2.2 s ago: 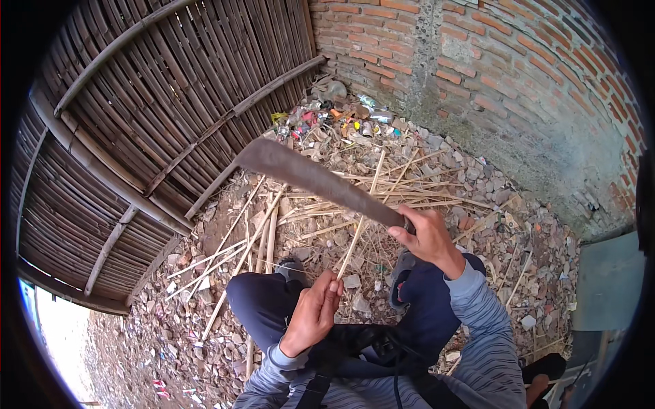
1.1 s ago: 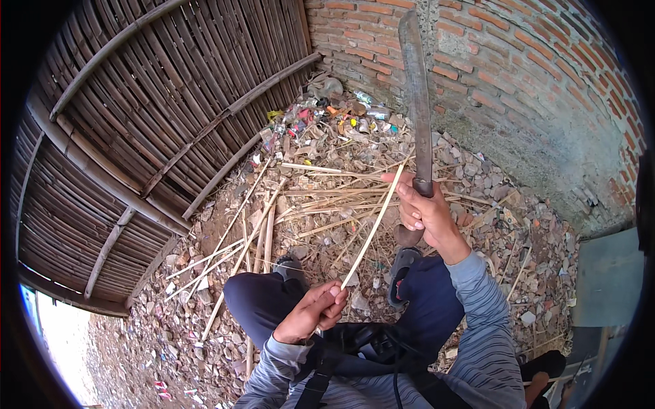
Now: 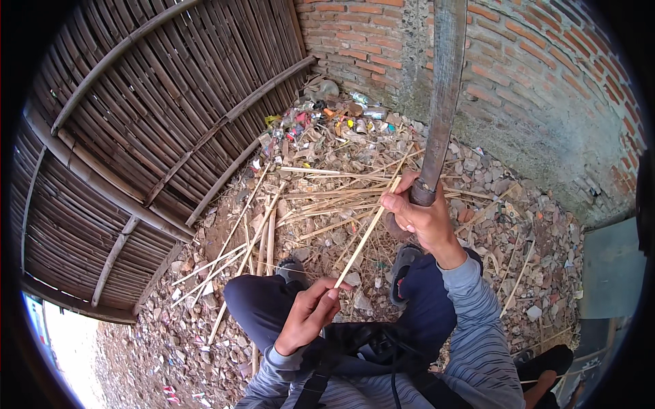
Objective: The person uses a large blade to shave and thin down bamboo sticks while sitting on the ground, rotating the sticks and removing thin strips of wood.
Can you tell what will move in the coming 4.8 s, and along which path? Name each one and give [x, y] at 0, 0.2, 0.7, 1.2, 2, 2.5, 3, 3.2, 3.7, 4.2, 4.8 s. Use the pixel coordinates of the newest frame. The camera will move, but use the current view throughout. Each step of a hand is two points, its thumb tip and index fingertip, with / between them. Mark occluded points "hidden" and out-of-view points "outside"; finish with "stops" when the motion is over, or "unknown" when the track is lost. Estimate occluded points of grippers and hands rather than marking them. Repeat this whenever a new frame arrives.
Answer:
machete with wooden handle: [438, 135] [435, 144] [413, 147] [430, 132] [362, 160] [325, 153] [340, 151] [372, 175] [383, 204] [394, 224] [401, 216]
thin bamboo stick: [368, 232] [366, 238] [350, 225] [365, 193] [356, 174] [453, 125] [436, 205] [439, 200] [443, 216] [451, 235] [464, 224]
left hand: [335, 291]/[347, 287] [338, 293]/[342, 282] [293, 254]/[299, 243] [348, 213]/[338, 192] [376, 259]/[347, 210] [359, 258]/[336, 229] [324, 252]/[293, 233] [316, 257]/[288, 239] [304, 261]/[291, 240] [303, 265]/[297, 236] [313, 273]/[310, 238]
right hand: [386, 200]/[399, 195] [381, 209]/[394, 203] [372, 219]/[365, 211] [375, 189]/[373, 182] [404, 194]/[358, 171] [440, 133]/[446, 128] [361, 231]/[341, 221] [352, 242]/[329, 231] [350, 250]/[341, 237] [350, 262]/[338, 259] [368, 257]/[358, 249]

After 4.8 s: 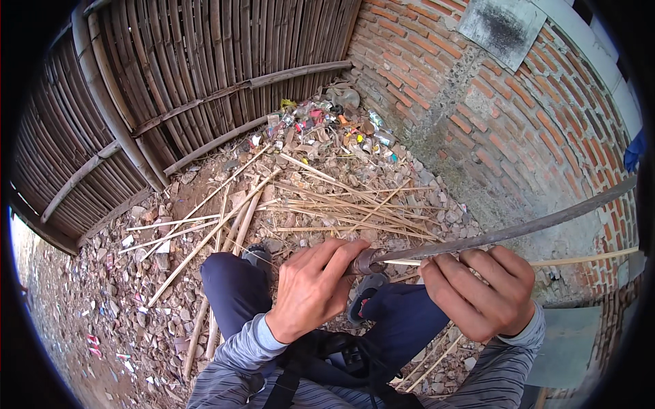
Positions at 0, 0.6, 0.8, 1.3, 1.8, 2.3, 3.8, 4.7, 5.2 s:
machete with wooden handle: [450, 246] [440, 242] [441, 240] [395, 174] [437, 216] [438, 229] [398, 185] [367, 183] [369, 155]
thin bamboo stick: [527, 263] [511, 248] [510, 239] [515, 252] [523, 267] [512, 263] [508, 253] [465, 253] [418, 237]
left hand: [343, 276]/[363, 243] [338, 276]/[357, 245] [347, 282]/[361, 249] [359, 282]/[348, 253] [369, 288]/[358, 253] [369, 280]/[353, 252] [370, 273]/[353, 252] [370, 271]/[350, 259] [400, 263]/[375, 237]
right hand: [445, 273]/[441, 265] [431, 269]/[425, 259] [426, 268]/[424, 258] [438, 271]/[435, 256] [442, 276]/[437, 264] [426, 276]/[424, 265] [424, 263]/[426, 256] [435, 251]/[434, 246] [413, 243]/[415, 233]

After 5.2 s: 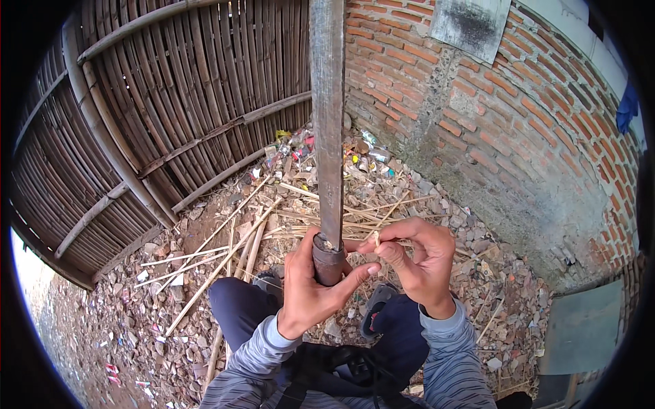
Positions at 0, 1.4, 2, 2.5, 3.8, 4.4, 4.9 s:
machete with wooden handle: [330, 174] [427, 217] [445, 237] [430, 212] [434, 272] [428, 278] [427, 286]
thin bamboo stick: [379, 240] hidden [375, 239] [326, 255] [278, 248] stops
left hand: [372, 268]/[345, 246] [375, 270]/[363, 251] [374, 289]/[373, 248] [332, 234]/[354, 242] [216, 205]/[238, 215] [216, 205]/[236, 214] [211, 205]/[234, 211]
right hand: [374, 246]/[377, 237] [360, 278]/[381, 255] [373, 280]/[380, 255] [430, 265]/[402, 253] [434, 288]/[422, 292] [428, 296]/[421, 301] [428, 296]/[421, 301]

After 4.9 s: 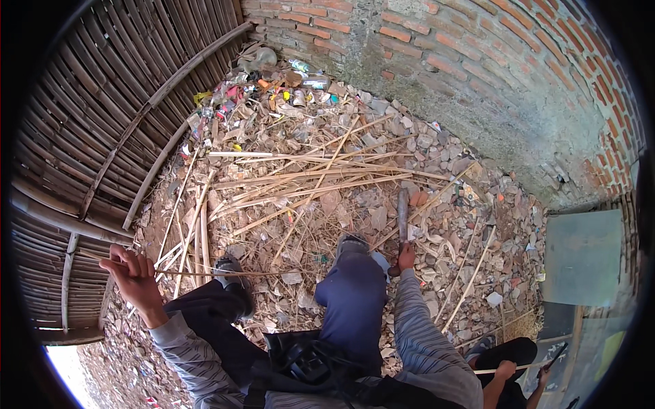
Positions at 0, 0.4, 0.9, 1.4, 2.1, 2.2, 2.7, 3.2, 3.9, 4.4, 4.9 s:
machete with wooden handle: [402, 227] [401, 227] [409, 221] [402, 222] [402, 221] [402, 211] [333, 179] [221, 310] [209, 338] [216, 308] [224, 306]
thin bamboo stick: [184, 273] [183, 274] [187, 268] [185, 269] [184, 272] [182, 277] [174, 294] hidden hidden [201, 381] [202, 383]
left hand: [100, 264]/[121, 256] [97, 261]/[119, 256] [104, 258]/[124, 252] [102, 257]/[123, 252] [103, 259]/[126, 256] [105, 258]/[128, 261] [182, 269]/[188, 228] outside/[186, 345] outside/[233, 392] outside/[257, 388] outside/[254, 385]
right hand: [405, 239]/[399, 245] [407, 240]/[408, 239] [407, 235]/[405, 238] [403, 239]/[401, 245] [406, 237]/[405, 245] [405, 232]/[403, 236] [378, 280]/[402, 254] [323, 363]/[365, 348] [305, 374]/[319, 351] [305, 367]/[324, 346] [307, 374]/[323, 349]

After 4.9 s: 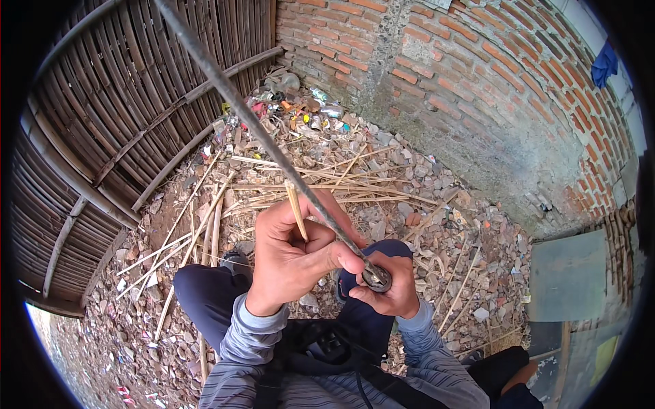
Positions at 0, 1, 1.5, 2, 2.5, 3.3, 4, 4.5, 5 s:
machete with wooden handle: [312, 200] [305, 206] [298, 264] [305, 243] [315, 190] [368, 174] [306, 211] [308, 221] [324, 198]
thin bamboo stick: [303, 231] [300, 241] [279, 234] [257, 226] [234, 217] [195, 278] [229, 273] [219, 259] [256, 175]
left hand: [364, 264]/[343, 233] [333, 269]/[338, 219] [366, 291]/[356, 257] [361, 268]/[349, 229] [212, 222]/[253, 210] [252, 252]/[263, 245] [325, 282]/[338, 263] [327, 279]/[336, 267] [337, 262]/[344, 250]
right hand: [345, 294]/[358, 272] [346, 297]/[362, 274] [346, 295]/[362, 275] [345, 293]/[363, 271] [347, 279]/[363, 260] [369, 261]/[371, 256] [366, 289]/[375, 258] [367, 292]/[370, 262] [375, 280]/[345, 256]

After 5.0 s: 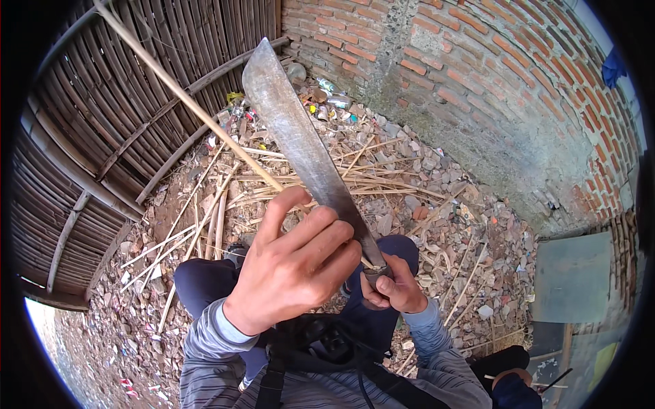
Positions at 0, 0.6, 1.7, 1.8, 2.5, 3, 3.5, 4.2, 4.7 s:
machete with wooden handle: [330, 192] [313, 182] [328, 187] [339, 193] [341, 178] [328, 169] [360, 183] [352, 195] [358, 205]
thin bamboo stick: [256, 169] [303, 160] [324, 163] [350, 147] [354, 112] [337, 101] [398, 112] [425, 128] [410, 141]
left hand: [342, 262]/[349, 250] [348, 272]/[354, 253] [349, 272]/[352, 264] [359, 266]/[363, 265] [322, 191]/[354, 123] [333, 161]/[370, 166] [366, 189]/[389, 207] [342, 198]/[382, 210] [348, 206]/[382, 217]
right hand: [381, 281]/[350, 254] [383, 279]/[333, 277] [387, 281]/[335, 291] [394, 280]/[340, 288] [380, 259]/[315, 278] [366, 254]/[316, 269] [498, 145]/[447, 96] [491, 42]/[444, 12] [455, 40]/[402, 29]

